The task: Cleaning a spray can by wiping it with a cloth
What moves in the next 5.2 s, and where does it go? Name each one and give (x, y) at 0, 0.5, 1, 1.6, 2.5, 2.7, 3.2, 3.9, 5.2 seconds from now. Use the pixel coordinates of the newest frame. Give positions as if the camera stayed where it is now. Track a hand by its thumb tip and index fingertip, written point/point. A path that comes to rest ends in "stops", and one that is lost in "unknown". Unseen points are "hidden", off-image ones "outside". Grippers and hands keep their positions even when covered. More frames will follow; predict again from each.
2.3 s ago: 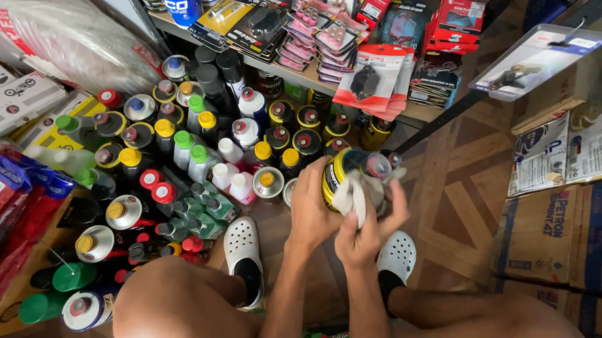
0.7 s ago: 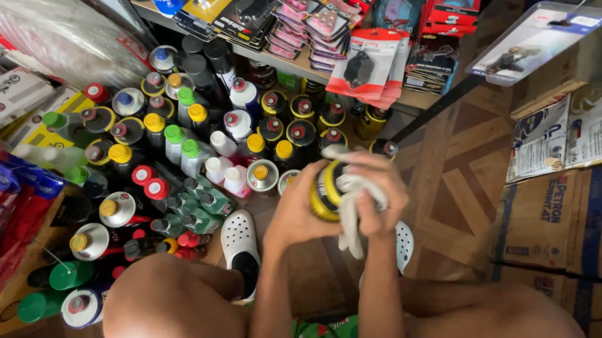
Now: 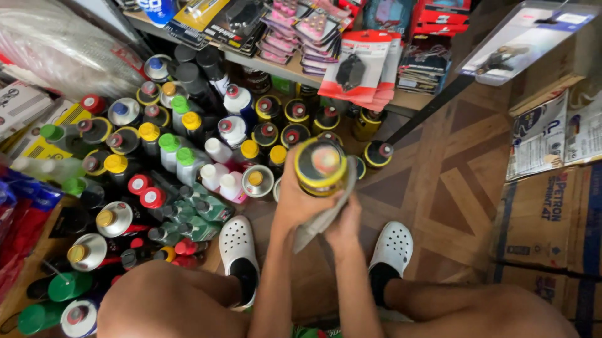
off-white wiping cloth: (325, 216) (420, 150) (421, 119) (380, 141) (381, 156) (380, 154) (395, 144) (373, 236) outside
yellow and black can: (320, 167) (361, 130) (370, 123) (368, 127) (359, 132) (358, 131) hidden hidden hidden
yellow and black can: (330, 140) (330, 140) (330, 140) (333, 141) (336, 144) (335, 144) (340, 122) (321, 181) (372, 116)
left hand: (347, 196)/(313, 144) (376, 154)/(360, 109) (376, 147)/(370, 106) (362, 147)/(363, 116) (340, 166)/(331, 135) (340, 167)/(329, 133) (347, 142)/(333, 105) (339, 206)/(314, 158) (372, 130)/(361, 88)
right hand: (346, 182)/(333, 176) (400, 138)/(410, 107) (375, 139)/(367, 110) (361, 144)/(367, 118) (361, 143)/(363, 124) (363, 144)/(359, 121) (371, 142)/(373, 98) (339, 236)/(320, 193) outside

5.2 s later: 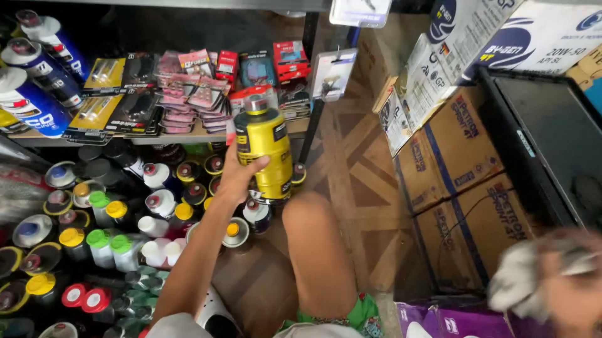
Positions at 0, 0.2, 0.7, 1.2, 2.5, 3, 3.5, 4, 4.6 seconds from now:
off-white wiping cloth: (522, 277) (470, 253) (556, 264) (511, 245) (221, 234) (247, 247) (252, 238) (246, 227) (274, 246)
yellow and black can: (263, 148) (264, 152) (289, 156) (314, 175) (188, 204) (213, 207) (212, 194) (220, 198) (234, 190)
left hand: (271, 159)/(253, 133) (265, 165)/(251, 134) (291, 171)/(283, 140) (319, 190)/(305, 148) (205, 221)/(190, 207) (208, 210)/(191, 208) (216, 216)/(199, 204) (227, 207)/(216, 200) (258, 202)/(217, 190)
right hand: (531, 253)/(553, 239) (469, 219)/(482, 197) (552, 249)/(577, 223) (520, 223)/(577, 215) (224, 240)/(220, 210) (243, 227)/(248, 204) (259, 232)/(258, 206) (242, 234)/(249, 199) (269, 217)/(281, 193)

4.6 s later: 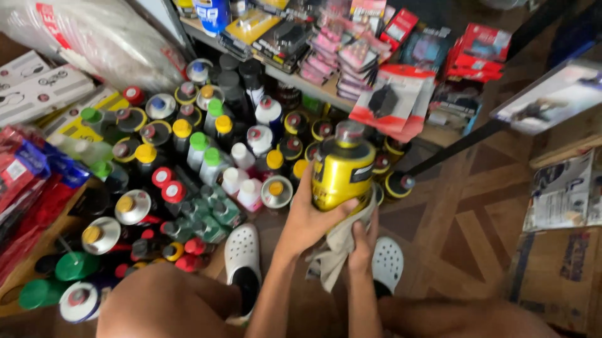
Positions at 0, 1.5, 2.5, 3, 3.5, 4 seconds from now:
off-white wiping cloth: (340, 242) (329, 236) (357, 250) (502, 275) outside (530, 248)
yellow and black can: (342, 171) (320, 171) (347, 194) (489, 203) outside (549, 183)
left hand: (366, 203)/(321, 158) (313, 188)/(308, 166) (342, 205)/(336, 167) (468, 246)/(471, 195) outside (526, 221)/(532, 173)
right hand: (353, 214)/(376, 193) (334, 227)/(347, 186) (371, 209)/(380, 188) (497, 261)/(594, 228) outside (493, 259)/(577, 235)

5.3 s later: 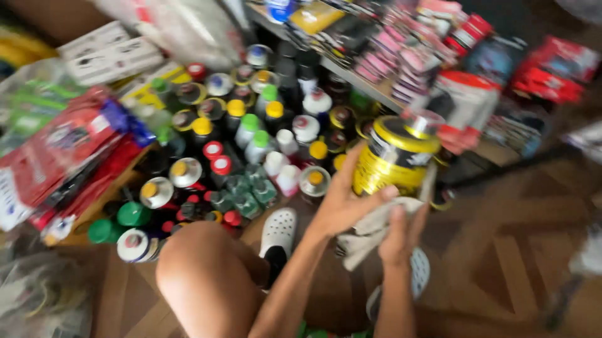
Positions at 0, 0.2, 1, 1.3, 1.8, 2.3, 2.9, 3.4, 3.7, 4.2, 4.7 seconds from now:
off-white wiping cloth: (376, 227) (392, 203) (344, 220) (353, 195) (358, 247) (385, 206) (386, 237) (350, 239) (368, 255) (407, 216) (411, 172)
yellow and black can: (395, 158) (379, 163) (342, 155) (349, 147) (385, 165) (367, 164) (362, 193) (338, 157) (362, 169) (378, 190) (367, 174)
left hand: (402, 199)/(376, 145) (376, 194)/(363, 149) (336, 167)/(325, 139) (336, 173)/(332, 152) (383, 196)/(367, 141) (377, 200)/(360, 152) (359, 221)/(359, 166) (345, 188)/(326, 152) (368, 214)/(356, 148) (383, 235)/(378, 169) (390, 205)/(356, 152)
right hand: (394, 209)/(416, 181) (384, 192)/(417, 151) (355, 187)/(375, 155) (345, 199)/(368, 164) (376, 208)/(408, 185) (383, 198)/(406, 157) (400, 192)/(410, 149) (390, 199)/(393, 171) (394, 206)/(398, 182) (420, 193)/(401, 156) (380, 184)/(395, 174)

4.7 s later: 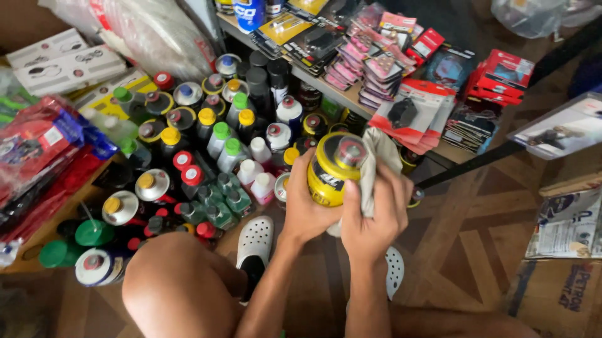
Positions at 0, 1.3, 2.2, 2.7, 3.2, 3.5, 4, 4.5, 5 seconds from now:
off-white wiping cloth: (376, 164) (354, 175) (301, 221) (301, 239) (414, 179) (442, 179) (412, 186) (414, 181) (404, 188)
yellow and black can: (336, 169) (321, 186) (229, 176) (290, 162) (353, 153) (384, 141) (373, 152) (362, 166) (360, 166)
left hand: (358, 198)/(323, 149) (355, 205)/(325, 146) (320, 189)/(269, 133) (316, 196)/(264, 142) (365, 177)/(336, 121) (378, 170)/(371, 115) (368, 180)/(366, 141) (334, 153)/(329, 140) (329, 157)/(325, 145)
right hand: (348, 177)/(362, 167) (342, 175)/(359, 163) (334, 163)/(313, 156) (328, 183)/(312, 177) (383, 172)/(387, 121) (382, 164)/(386, 111) (369, 181)/(376, 146) (358, 186)/(363, 158) (360, 187)/(362, 161)

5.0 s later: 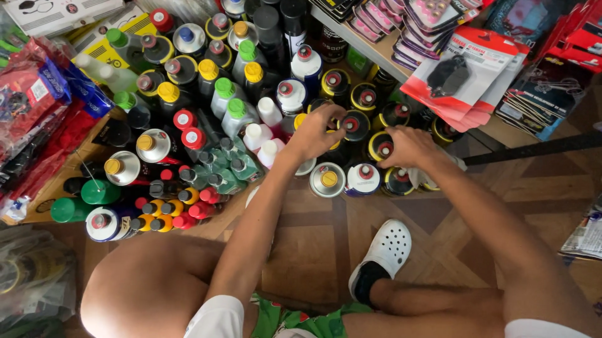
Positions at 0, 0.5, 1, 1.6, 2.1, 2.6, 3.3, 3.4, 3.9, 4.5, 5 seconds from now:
off-white wiping cloth: (435, 171) (404, 128) (412, 108) (508, 185) (353, 141) (351, 131) (326, 177) (335, 182) (335, 188) (349, 124) (346, 210)
yellow and black can: (353, 125) (344, 126) (355, 119) (402, 176) (336, 182) (319, 176) (288, 167) (287, 154) (286, 160) (303, 165) (290, 166)
left hand: (347, 130)/(344, 115) (303, 93)/(287, 78) (331, 113)/(326, 106) (377, 203)/(399, 137) (322, 156)/(326, 139) (320, 161)/(303, 143) (296, 159)/(297, 139) (281, 151)/(289, 136) (272, 158)/(290, 136) (330, 166)/(302, 127) (320, 179)/(295, 128)
right hand: (382, 164)/(389, 132) (348, 141)/(342, 111) (366, 142)/(350, 106) (444, 192)/(400, 123) (347, 181)/(351, 133) (336, 172)/(344, 127) (307, 217)/(311, 166) (321, 208)/(332, 160) (303, 213)/(326, 145) (321, 183)/(338, 115) (331, 178)/(334, 126)

